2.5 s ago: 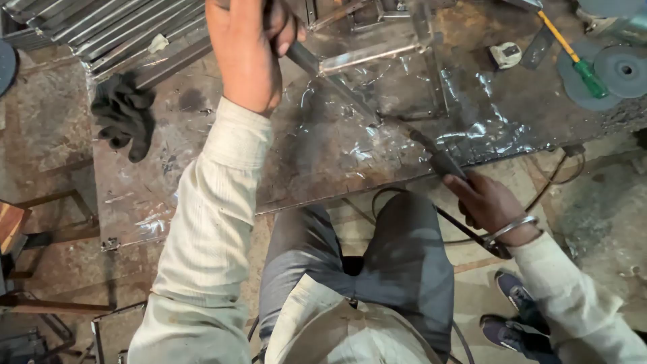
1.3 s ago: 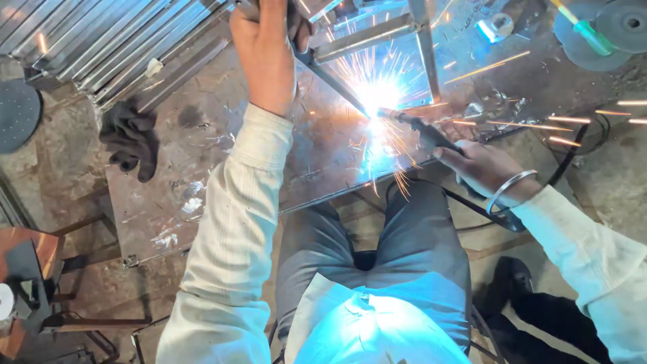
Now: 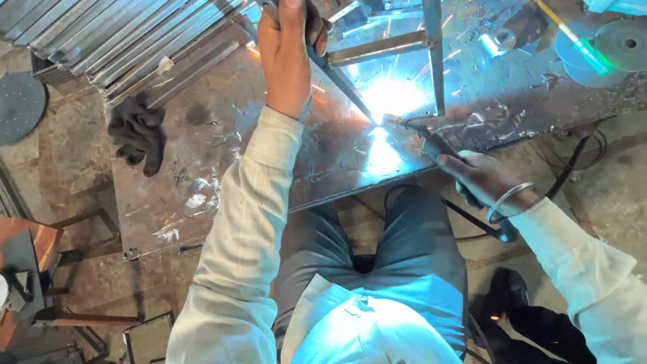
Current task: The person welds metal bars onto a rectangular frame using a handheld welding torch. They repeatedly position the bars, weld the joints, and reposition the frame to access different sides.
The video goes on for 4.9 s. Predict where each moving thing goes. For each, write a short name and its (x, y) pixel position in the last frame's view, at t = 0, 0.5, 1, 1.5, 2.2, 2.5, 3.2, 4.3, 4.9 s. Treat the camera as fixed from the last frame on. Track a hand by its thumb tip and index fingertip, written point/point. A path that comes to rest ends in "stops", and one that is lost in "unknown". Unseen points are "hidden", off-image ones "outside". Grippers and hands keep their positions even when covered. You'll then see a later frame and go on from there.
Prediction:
rectangular metal frame with crossbar: (376, 49) (378, 51) (380, 47) (380, 46) (377, 47) (381, 46) (383, 40) (389, 45) (400, 36)
left hand: outside/(306, 28) outside/(305, 19) outside/(307, 14) outside/(303, 16) outside/(303, 13) outside/(310, 14) outside/(308, 9) outside/(321, 8) outside/(320, 6)
right hand: (442, 159)/(454, 178) (442, 161)/(455, 182) (441, 163)/(452, 181) (447, 158)/(455, 175) (440, 165)/(453, 186) (442, 164)/(452, 182) (449, 160)/(456, 179) (443, 165)/(448, 175) (437, 172)/(447, 188)

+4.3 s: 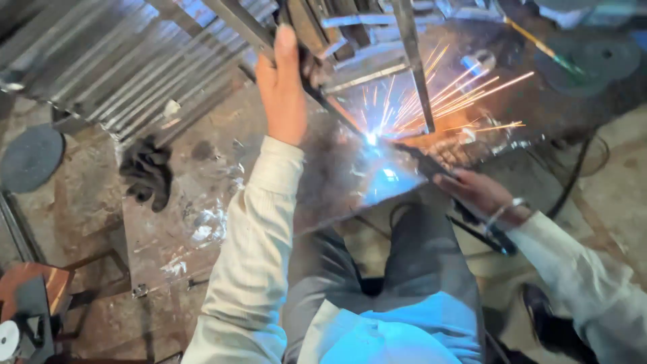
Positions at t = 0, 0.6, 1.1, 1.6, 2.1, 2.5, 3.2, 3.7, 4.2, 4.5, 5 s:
rectangular metal frame with crossbar: (364, 78) (374, 69) (380, 52) (378, 46) (408, 37) (414, 43) (404, 50) (401, 52) (404, 54) (398, 55) (395, 56)
black welding torch: (431, 168) (433, 174) (431, 193) (446, 186) (419, 169) (415, 167) (409, 168) (409, 169) (412, 171) stops
left hand: (282, 31)/(302, 55) (290, 18)/(300, 53) (306, 14)/(313, 42) outside/(369, 16) outside/(411, 24) (436, 1)/(427, 28) (425, 4)/(417, 34) (424, 10)/(413, 40) (428, 14)/(421, 36) (419, 18)/(412, 40) (418, 17)/(415, 33)
right hand: (438, 181)/(445, 191) (433, 189)/(447, 204) (433, 208)/(434, 218) (450, 203)/(445, 207) (422, 186)/(445, 191) (416, 182)/(440, 190) (412, 183)/(439, 187) (411, 183)/(438, 188) (414, 187)/(441, 191) (417, 187)/(443, 193) (415, 186)/(441, 187)

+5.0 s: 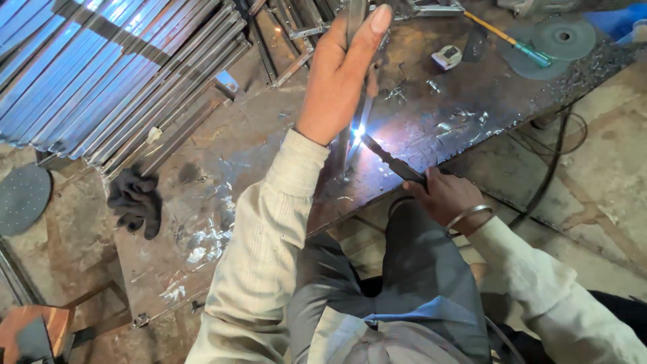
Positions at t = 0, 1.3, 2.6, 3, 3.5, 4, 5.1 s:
rectangular metal frame with crossbar: (366, 61) (367, 67) (346, 68) (335, 67) (329, 79) (333, 75) (329, 134)
black welding torch: (403, 170) (416, 182) (435, 187) (439, 177) (448, 175) (454, 171) (455, 215)
left hand: (382, 21)/(382, 36) (372, 29)/(377, 46) (309, 19)/(314, 33) (274, 19)/outside (255, 11)/(268, 15) (285, 88)/(257, 67) (291, 149)/(276, 142)
right hand: (407, 185)/(432, 182) (422, 200)/(439, 201) (442, 202)/(449, 210) (447, 192)/(450, 200) (461, 194)/(455, 183) (466, 189)/(464, 191) (462, 228)/(459, 231)

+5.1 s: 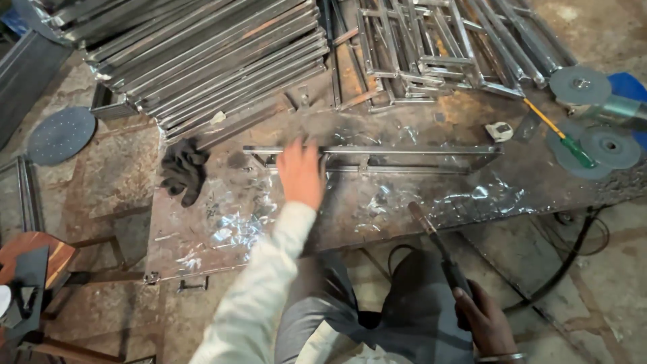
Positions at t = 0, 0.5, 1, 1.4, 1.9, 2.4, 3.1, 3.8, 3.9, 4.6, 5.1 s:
rectangular metal frame with crossbar: (366, 160) (348, 106) (373, 98) (342, 122) (347, 131) (346, 126) (350, 128) stops
black welding torch: (454, 275) (451, 298) (458, 257) (441, 230) (432, 210) (434, 207) (431, 209) (429, 210) (429, 210) (426, 212) (426, 215)
left hand: (327, 161)/(316, 149) (291, 56)/(305, 68) (315, 42)/(315, 70) (255, 79)/(256, 109) (266, 79)/(265, 107) (266, 78)/(264, 105) (272, 79)/(271, 103) (279, 85)/(278, 105) stops
right hand: (458, 289)/(453, 291) (459, 320)/(453, 304) (464, 279)/(461, 278) (447, 249)/(455, 253) (451, 234)/(433, 217) (439, 217)/(458, 240) (433, 220)/(450, 241) (433, 221)/(442, 238) (433, 219)/(438, 236) (430, 224)/(448, 248) (430, 225)/(443, 247)

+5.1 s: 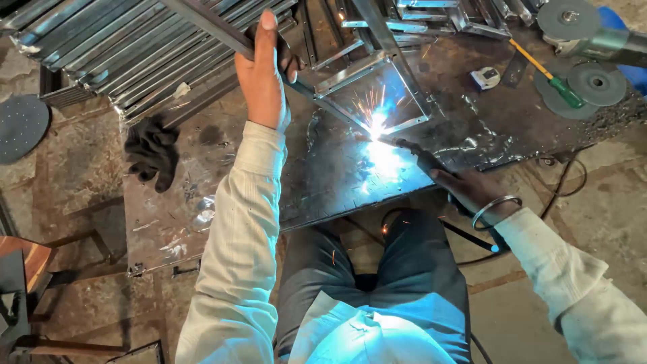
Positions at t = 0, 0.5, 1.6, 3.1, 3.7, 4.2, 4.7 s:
rectangular metal frame with crossbar: (353, 73) (353, 71) (422, 61) (502, 55) (495, 52) (494, 53) (490, 53)
black welding torch: (430, 164) (433, 167) (463, 191) (451, 178) (448, 171) stops
left hand: (265, 17)/(270, 51) (267, 16)/(271, 49) outside outside/(558, 8) outside/(550, 10) (554, 0)/(529, 30) (546, 3)/(519, 33)
right hand: (435, 173)/(447, 194) (436, 176)/(452, 194) (466, 205)/(466, 215) (454, 196)/(473, 201) (449, 189)/(473, 196) (451, 191)/(472, 194) (446, 187)/(468, 193)

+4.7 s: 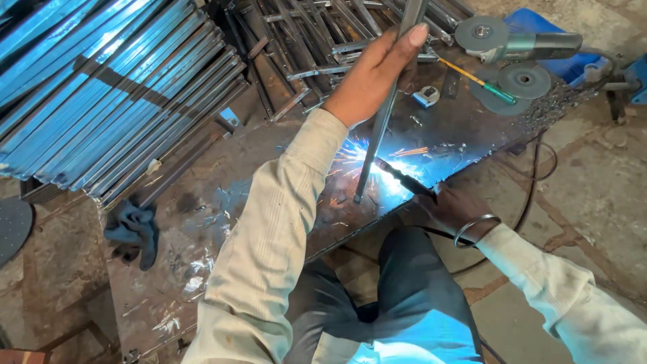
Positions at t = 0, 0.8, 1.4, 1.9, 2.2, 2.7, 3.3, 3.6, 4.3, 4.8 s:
rectangular metal frame with crossbar: (395, 81) (394, 87) (374, 91) (326, 98) (310, 107) (338, 81) (313, 162) (314, 178) (295, 163) (291, 174)
black welding torch: (413, 185) (417, 190) (432, 200) (425, 209) (425, 205) (445, 219) (474, 240) (467, 232) (462, 234) (450, 241)
left hand: (416, 36)/(413, 60) (416, 41)/(410, 67) (362, 48)/(361, 57) (277, 71)/(287, 73) (242, 85)/(262, 101) (324, 90)/(301, 97) (344, 173)/(332, 163) (332, 211)/(330, 196) (327, 191)/(314, 182) (235, 201)/(242, 209)
right hand: (418, 198)/(440, 198) (425, 203)/(444, 206) (438, 219)/(453, 216) (430, 222)/(440, 227) (429, 219)/(436, 226) (448, 231)/(453, 241) (475, 251)/(473, 251) (467, 245)/(466, 247) (461, 248)/(461, 254) (452, 254)/(449, 252)

